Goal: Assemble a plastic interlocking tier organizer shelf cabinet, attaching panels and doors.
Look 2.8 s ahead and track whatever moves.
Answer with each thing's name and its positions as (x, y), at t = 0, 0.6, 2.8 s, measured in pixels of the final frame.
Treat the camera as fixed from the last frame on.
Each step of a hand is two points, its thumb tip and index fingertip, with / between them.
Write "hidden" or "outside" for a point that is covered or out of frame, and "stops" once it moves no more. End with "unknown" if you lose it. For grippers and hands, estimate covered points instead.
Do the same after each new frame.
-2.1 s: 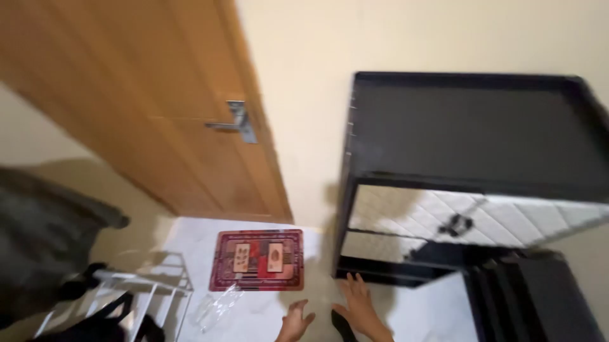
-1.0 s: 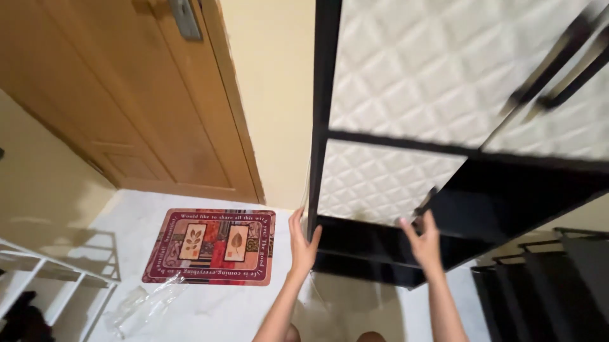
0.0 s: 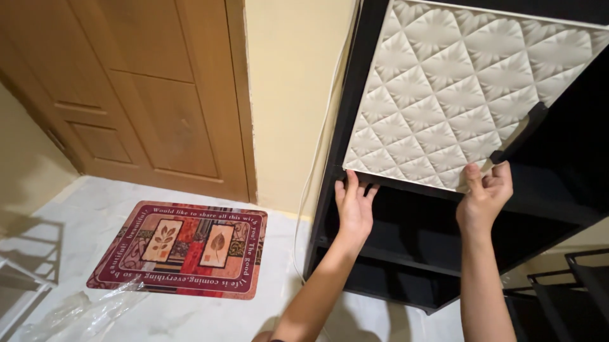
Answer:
white quilted door panel with black handle: (457, 100) (431, 143) outside
left hand: (349, 175)/(349, 166) (338, 206)/(347, 208) unknown
right hand: (467, 164)/(479, 162) (455, 198)/(464, 199) outside

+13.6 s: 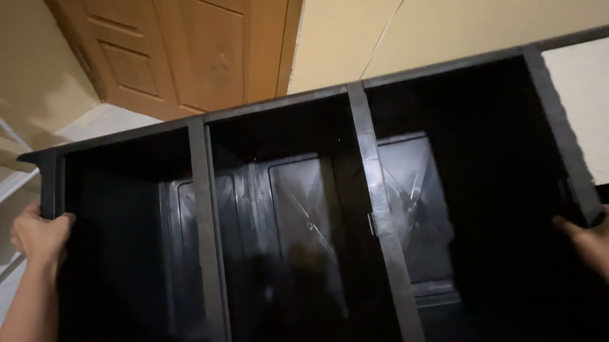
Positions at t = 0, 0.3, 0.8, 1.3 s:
black plastic tier cabinet: (352, 223) (355, 229) (365, 239) (370, 234)
left hand: (67, 218)/(54, 214) (77, 207)/(65, 202) (103, 194)/(91, 186) (123, 194)/(109, 186)
right hand: (561, 219)/(602, 212) (535, 239)/(556, 241) (516, 260)/(542, 266) (508, 262)/(528, 264)

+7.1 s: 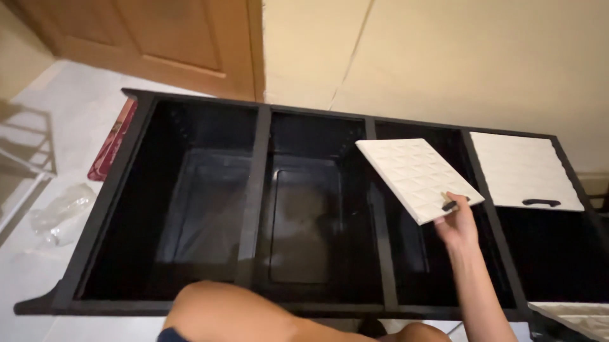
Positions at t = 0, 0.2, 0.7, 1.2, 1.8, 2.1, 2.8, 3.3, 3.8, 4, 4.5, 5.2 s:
white quilted door panel with black handle: (421, 177) (391, 164) (237, 133) (116, 161) (189, 144) (192, 140) (181, 136) (190, 134) (190, 133) (189, 132) (189, 132) (195, 135)
left hand: outside (309, 252)/(341, 232) (165, 156)/(177, 152) (56, 132)/(49, 115) (151, 115)/(150, 104) (155, 111)/(155, 99) (144, 109)/(145, 97) (151, 106)/(151, 95) (150, 104)/(150, 93) (148, 102)/(149, 91) (146, 98)/(150, 91) (154, 103)/(149, 98)
right hand: (452, 193)/(446, 188) (422, 173)/(417, 167) (259, 139)/(263, 131) (252, 154)/(255, 157) (248, 140)/(260, 114) (246, 137)/(257, 111) (249, 140)/(258, 112) (229, 127)/(254, 110) (232, 128)/(255, 109) (233, 127)/(254, 109) stops

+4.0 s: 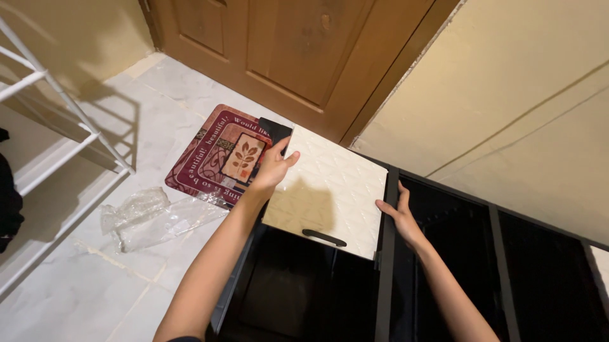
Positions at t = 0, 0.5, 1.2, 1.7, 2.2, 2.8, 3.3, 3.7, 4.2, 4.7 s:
left hand: (300, 153)/(298, 137) (299, 148)/(298, 137) (300, 151)/(290, 141) (294, 145)/(293, 137) (295, 147)/(285, 135) (295, 147)/(287, 143) (296, 147)/(287, 143) (297, 149)/(288, 146) (287, 147)/(287, 149) (299, 228)/(281, 249)
right hand: (378, 201)/(395, 181) (379, 200)/(394, 182) (379, 196)/(394, 182) (339, 274)/(338, 213) (355, 245)/(340, 217) (319, 192)/(323, 158) (288, 132)/(295, 130) (289, 131)/(290, 133) (293, 131)/(300, 134) (297, 138)/(298, 140)

